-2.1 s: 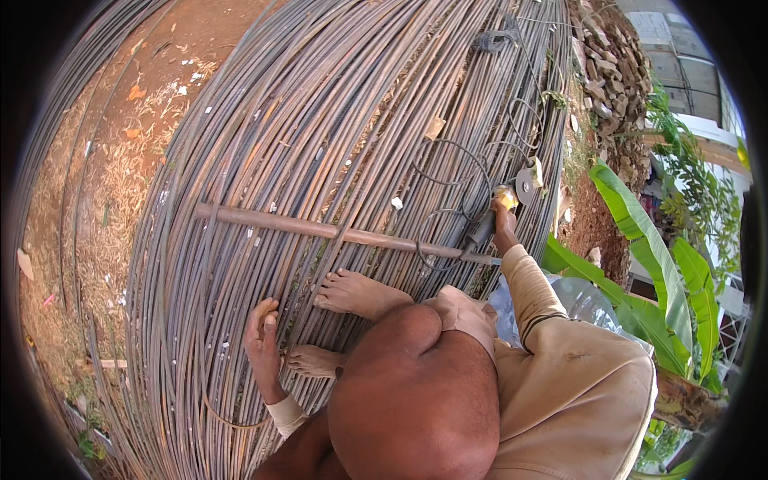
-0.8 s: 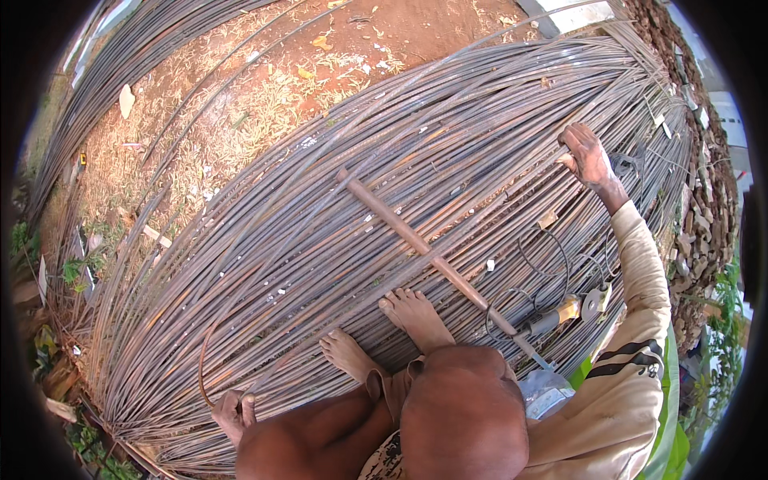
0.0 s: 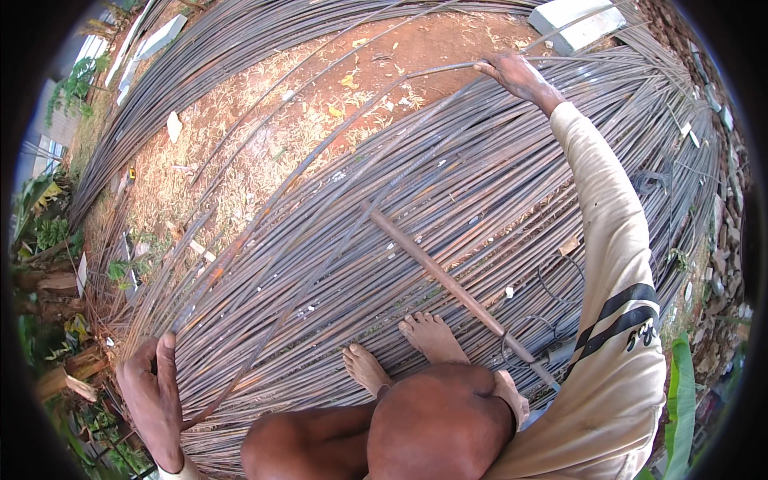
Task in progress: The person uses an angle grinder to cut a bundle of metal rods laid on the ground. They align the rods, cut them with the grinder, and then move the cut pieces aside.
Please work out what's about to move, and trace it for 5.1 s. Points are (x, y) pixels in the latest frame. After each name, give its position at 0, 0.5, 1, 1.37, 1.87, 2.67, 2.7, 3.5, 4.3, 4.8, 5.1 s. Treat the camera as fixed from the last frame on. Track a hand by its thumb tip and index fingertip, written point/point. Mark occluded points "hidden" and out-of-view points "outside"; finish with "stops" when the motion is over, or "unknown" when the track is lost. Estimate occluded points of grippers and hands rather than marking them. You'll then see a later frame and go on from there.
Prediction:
U-shaped bent metal rod: (182, 426) (28, 265) hidden (664, 48) (638, 54) (221, 384) (227, 380) (247, 375) (223, 407) (262, 415) (316, 393)
left hand: (164, 329)/(154, 368) (99, 101)/(114, 94) unknown
right hand: (476, 64)/(489, 60) (378, 104)/(384, 83) (226, 341)/(234, 293) (625, 72)/(582, 76) (585, 47)/(568, 51) (250, 352)/(239, 328) (257, 351)/(244, 328) (500, 123)/(484, 111) (483, 131)/(484, 112) (401, 247)/(397, 231) (402, 300)/(397, 286)

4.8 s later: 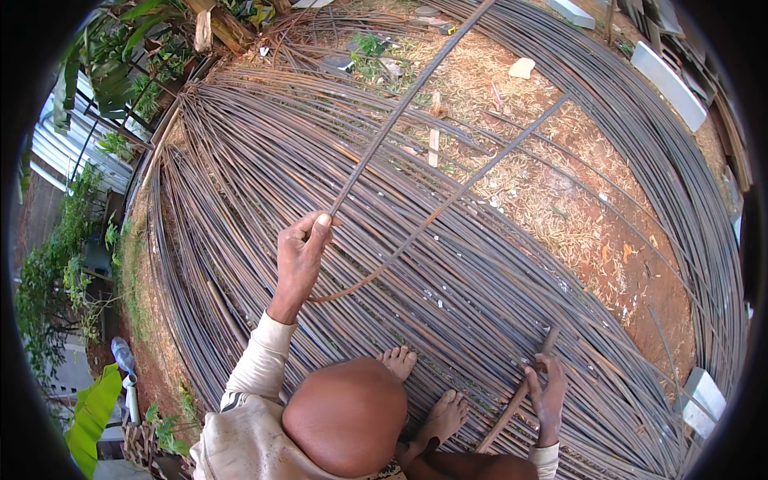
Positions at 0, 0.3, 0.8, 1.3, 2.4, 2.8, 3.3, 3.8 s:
U-shaped bent metal rod: (312, 299) (366, 350) (259, 52) hidden hidden hidden hidden hidden
bunch of long cut metal rods: hidden hidden hidden (611, 362) (603, 355) (542, 339) (522, 378) (518, 368)
left hand: (326, 215)/(336, 226) (327, 244)/(343, 252) outside (440, 266)/(441, 264) (440, 299)/(436, 299) (443, 334)/(442, 332) (457, 344)/(468, 344) (468, 352)/(476, 351)
right hand: (529, 370)/(539, 360) (484, 389)/(493, 379) (494, 394)/(505, 386) (514, 430)/(523, 425) (596, 355)/(605, 350) (521, 327)/(532, 325) (558, 319)/(568, 305) (656, 351)/(661, 351)

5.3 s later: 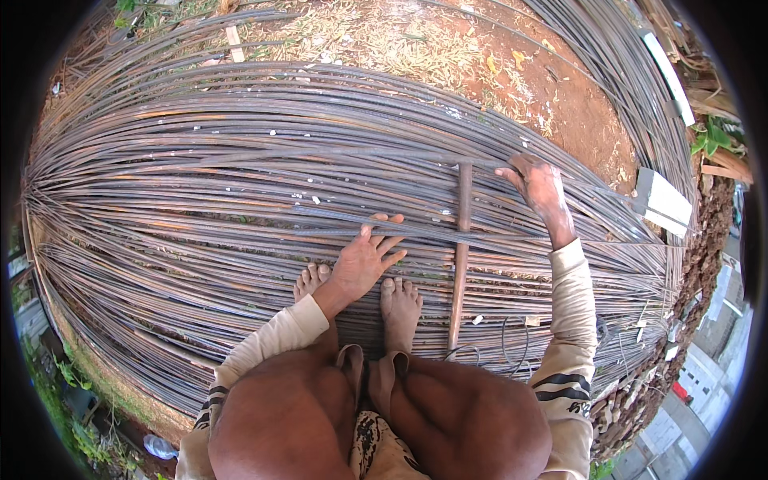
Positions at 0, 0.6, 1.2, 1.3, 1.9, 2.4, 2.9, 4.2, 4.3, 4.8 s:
bunch of long cut metal rods: (462, 238) (491, 244) (511, 231) (513, 230) (562, 216) hidden hidden hidden hidden (701, 80)
left hand: (365, 227)/(386, 216) (352, 206)/(370, 214) (317, 193)/(345, 214) (311, 193)/(341, 215) (151, 188)/(165, 191) unknown
right hand: (498, 172)/(512, 161) (477, 244)/(492, 229) (591, 272)/(571, 245) (594, 269)/(579, 234) (589, 243)/(575, 208) (692, 297)/(684, 283) unknown

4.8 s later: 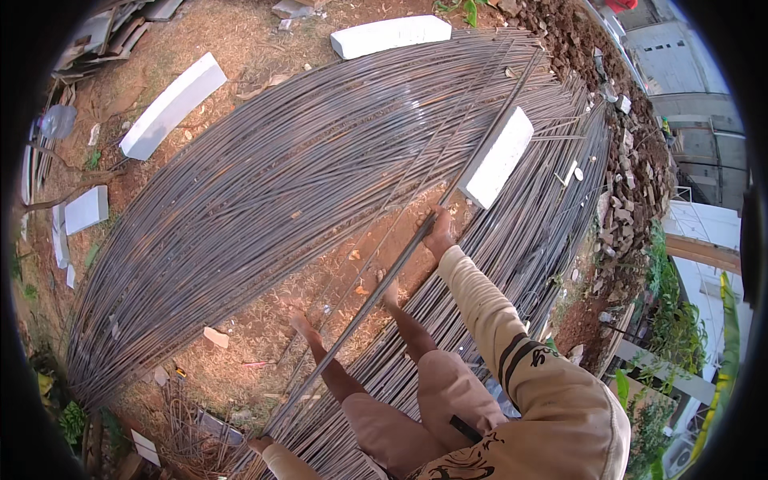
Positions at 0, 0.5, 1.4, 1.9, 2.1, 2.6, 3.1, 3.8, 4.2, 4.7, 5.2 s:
bunch of long cut metal rods: (430, 222) (405, 220) (359, 286) stops
small bunch of dark metal rods: hidden hidden (321, 183) (321, 183) (310, 181) (313, 182) (324, 189) (344, 229) (341, 237) (349, 249) (349, 249)
left hand: (249, 434)/(248, 429) (275, 400)/(279, 396) (311, 324)/(311, 320) (341, 393)/(343, 392) (346, 370)/(348, 373) (325, 329)/(326, 337) (329, 325)/(327, 337) (353, 325)/(329, 334) (352, 323)/(328, 337) (341, 323)/(329, 333) (376, 423)/(379, 420)
right hand: (433, 202)/(429, 211) (402, 200)/(403, 205) (394, 306)/(394, 303) (332, 190)/(333, 174) (316, 183)/(311, 167) (320, 182)/(311, 172) (331, 192)/(319, 179) (353, 229)/(343, 224) (352, 236)/(340, 232) (382, 282)/(372, 271) (437, 308)/(435, 306)

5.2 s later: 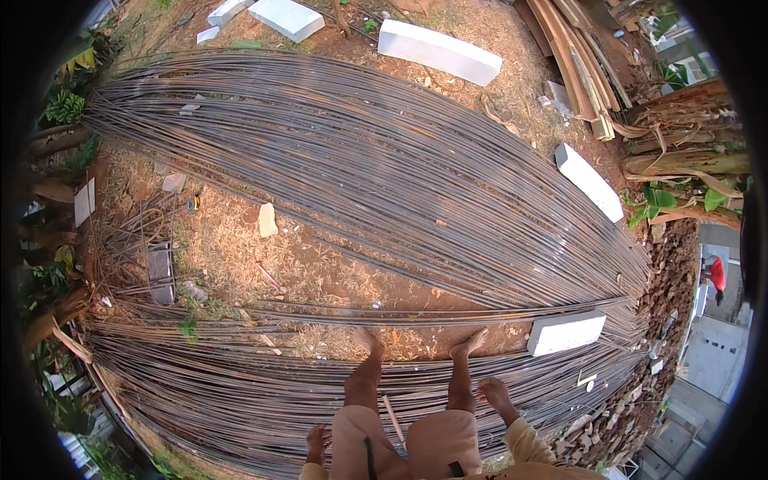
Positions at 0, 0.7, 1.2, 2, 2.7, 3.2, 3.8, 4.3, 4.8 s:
long white concrete block: (439, 50) (439, 50) (439, 50) (430, 53) (436, 55) (412, 52) (284, 104) (274, 111) (269, 101)
left hand: (323, 426)/(326, 426) (321, 410)/(326, 411) (311, 341)/(314, 342) (386, 150)/(382, 161) (410, 129)/(413, 142) (390, 166)/(394, 172) (353, 186)/(359, 189) (325, 208)/(321, 195) (271, 169)/(291, 175)
right hand: (479, 386)/(477, 383) (518, 416)/(518, 413) (548, 346)/(559, 318) (452, 60)/(448, 39) (459, 59)/(453, 40) (431, 51)/(425, 33) (301, 90)/(274, 87) (288, 95)/(263, 98) (292, 148)/(288, 131)

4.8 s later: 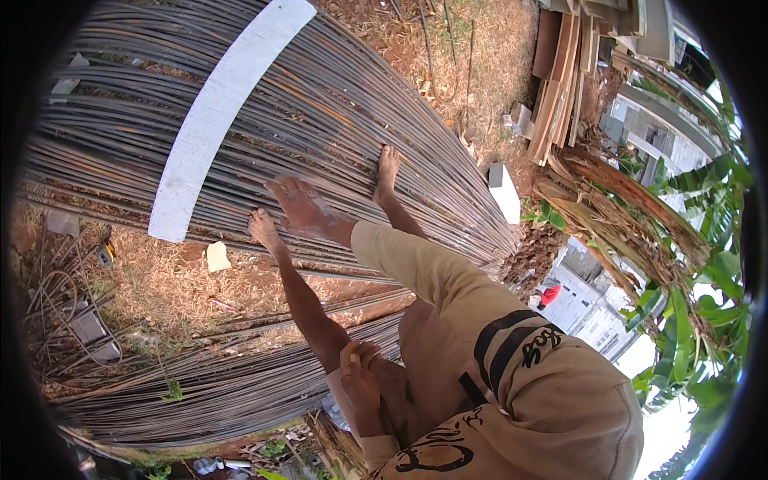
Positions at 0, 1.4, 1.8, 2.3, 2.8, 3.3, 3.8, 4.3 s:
wide white concrete block: (505, 193) (505, 193) (505, 193) (505, 193) (497, 204) (499, 201) (516, 228) (507, 243)
left hand: (352, 357)/(358, 343) (534, 213)/(518, 206) (484, 222)/(469, 221) (497, 226)/(478, 221) (465, 193)/(448, 186) (478, 189)/(462, 185) (472, 188)/(460, 181) (478, 277)/(463, 279)
right hand: (281, 219)/(269, 184) (492, 256)/(479, 257) (498, 251)/(478, 253) (512, 228)/(494, 230) (500, 211)/(487, 215) (508, 203)/(498, 206) (523, 230)/(515, 229) (497, 261)/(504, 252)

